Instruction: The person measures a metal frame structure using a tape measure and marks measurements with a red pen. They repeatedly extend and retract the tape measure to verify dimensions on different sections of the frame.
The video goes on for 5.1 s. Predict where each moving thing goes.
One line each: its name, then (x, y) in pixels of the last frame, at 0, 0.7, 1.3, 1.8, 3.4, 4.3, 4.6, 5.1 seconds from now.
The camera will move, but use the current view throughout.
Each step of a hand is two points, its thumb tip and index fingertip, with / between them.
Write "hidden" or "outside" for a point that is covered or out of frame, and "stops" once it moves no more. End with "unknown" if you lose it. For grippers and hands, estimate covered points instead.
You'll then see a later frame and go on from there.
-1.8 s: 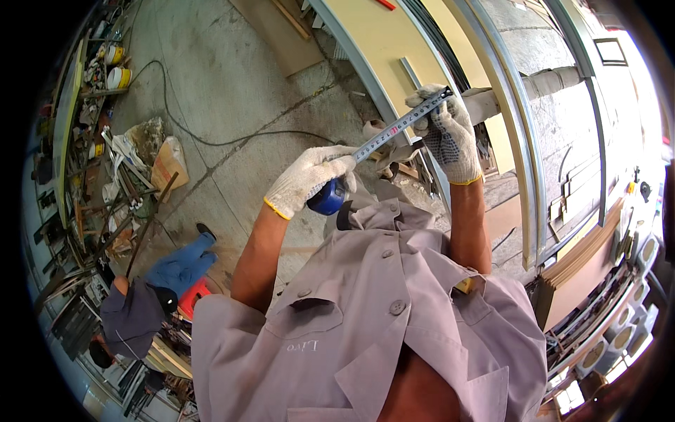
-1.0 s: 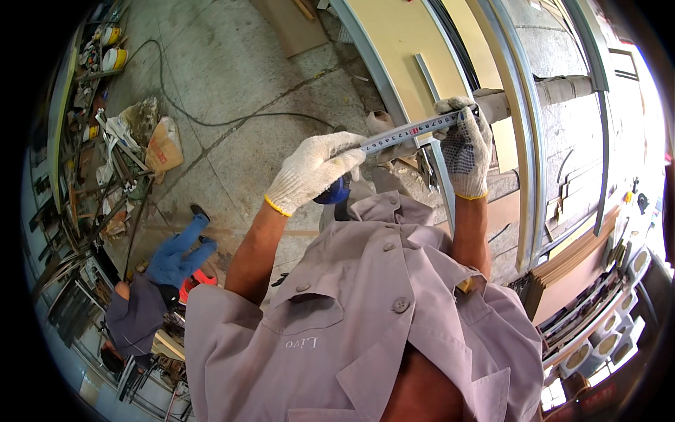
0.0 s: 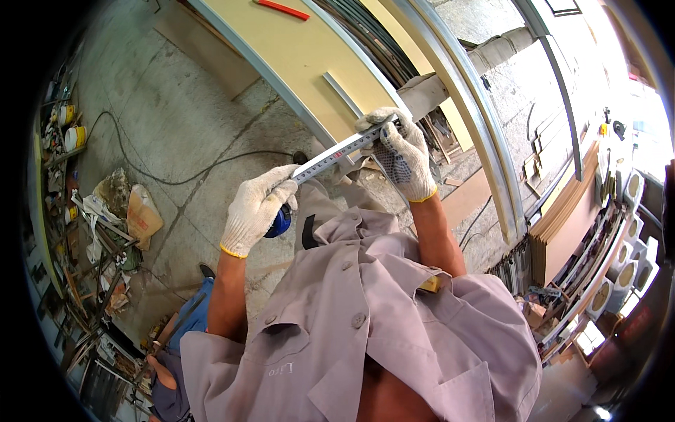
blue and yellow tape measure: (278, 222) (281, 211) (274, 195) (271, 189) (309, 179) (276, 191) (267, 190) (260, 188)
short silver metal strip: (337, 149) (339, 137) (339, 118) (339, 120) hidden hidden hidden hidden
left hand: (292, 184)/(299, 171) (291, 170)/(293, 161) (291, 151)/(297, 149) (293, 147)/(301, 155) (307, 154)/(302, 116) (275, 138)/(286, 136) (266, 143)/(277, 142) (257, 143)/(270, 142)
right hand: (390, 123)/(373, 117) (391, 112)/(377, 104) (391, 90)/(376, 86) (395, 95)/(380, 90) (243, 117)/(236, 89) (234, 50)/(248, 62) (251, 36)/(271, 39) outside

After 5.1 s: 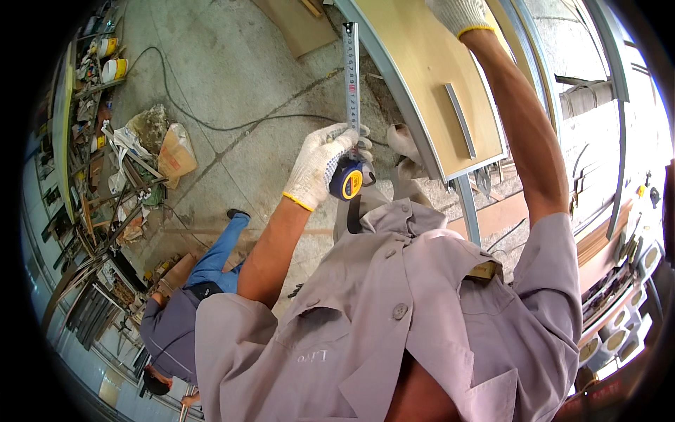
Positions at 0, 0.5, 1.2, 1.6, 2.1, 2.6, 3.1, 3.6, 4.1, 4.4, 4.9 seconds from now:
blue and yellow tape measure: (347, 180) (353, 192) (392, 219) (398, 227) (395, 225) (396, 224) (398, 224) (393, 226) (391, 224) (390, 222) (385, 221)
short silver metal strip: hidden hidden (425, 108) (430, 117) (423, 114) (428, 114) (427, 113) (420, 116) (417, 113) (416, 113) (408, 110)
left hand: (355, 133)/(367, 133) (365, 143)/(374, 142) (408, 170)/(418, 169) (415, 179)/(424, 176) (410, 176)/(419, 173) (413, 175)/(423, 175) (416, 174)/(426, 176) (409, 176)/(421, 176) (407, 174)/(419, 174) (406, 173)/(418, 173) (398, 169)/(411, 170)
right hand: outside (441, 4)/outside (488, 183)/(455, 181) (457, 188)/(449, 184) (449, 186)/(442, 177) (444, 193)/(442, 179) (443, 191)/(441, 176) (439, 195)/(436, 180) (438, 191)/(434, 178) stops

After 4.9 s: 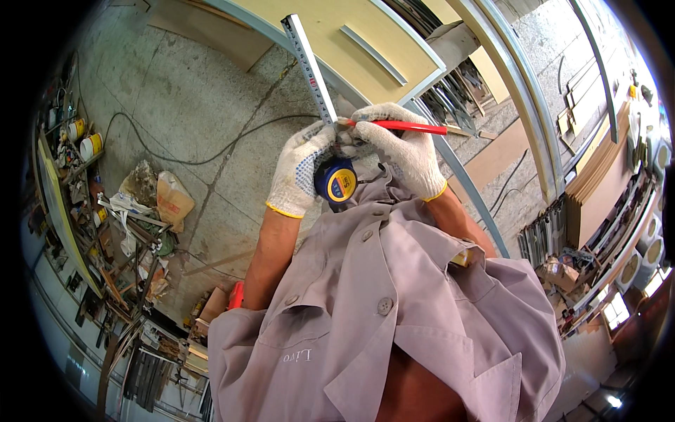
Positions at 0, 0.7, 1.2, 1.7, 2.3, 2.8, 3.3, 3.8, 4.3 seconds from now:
blue and yellow tape measure: (336, 183) (335, 181) (327, 179) (323, 177) (321, 163) (312, 172) (288, 160) (336, 199) (423, 272)
red carpenter pencil: (395, 126) (397, 126) (389, 122) (413, 103) (380, 119) (359, 95) (420, 103) (467, 177) (503, 266)
short silver metal strip: (314, 68) (313, 66) (305, 64) (300, 71) (314, 49) (307, 58) (387, 53) (463, 123) (517, 241)
left hand: (328, 125)/(345, 123) (326, 125)/(343, 122) (320, 124)/(337, 120) (313, 121)/(332, 117) (319, 109)/(337, 108) (316, 120)/(329, 121) (280, 110)/(292, 105) (351, 146)/(363, 149) (444, 245)/(446, 247)
right hand: (363, 128)/(358, 119) (361, 130)/(356, 119) (355, 122)/(349, 113) (386, 94)/(376, 86) (348, 103)/(358, 82) (318, 94)/(326, 84) (392, 84)/(394, 72) (459, 158)/(462, 141) (504, 255)/(509, 247)

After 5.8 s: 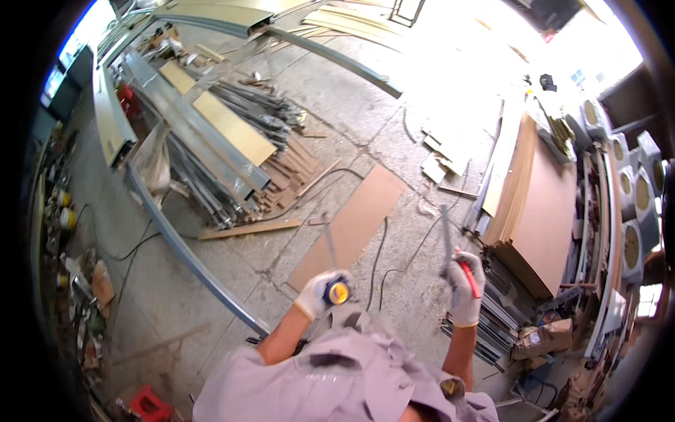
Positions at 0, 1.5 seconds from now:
blue and yellow tape measure: (337, 292) (292, 138)
red carpenter pencil: (470, 279) (282, 5)
short silver metal strip: (446, 234) (257, 13)
left hand: (337, 271)/(344, 275) (287, 132)/(292, 132)
right hand: (456, 263)/(458, 257) (270, 8)/(273, 7)

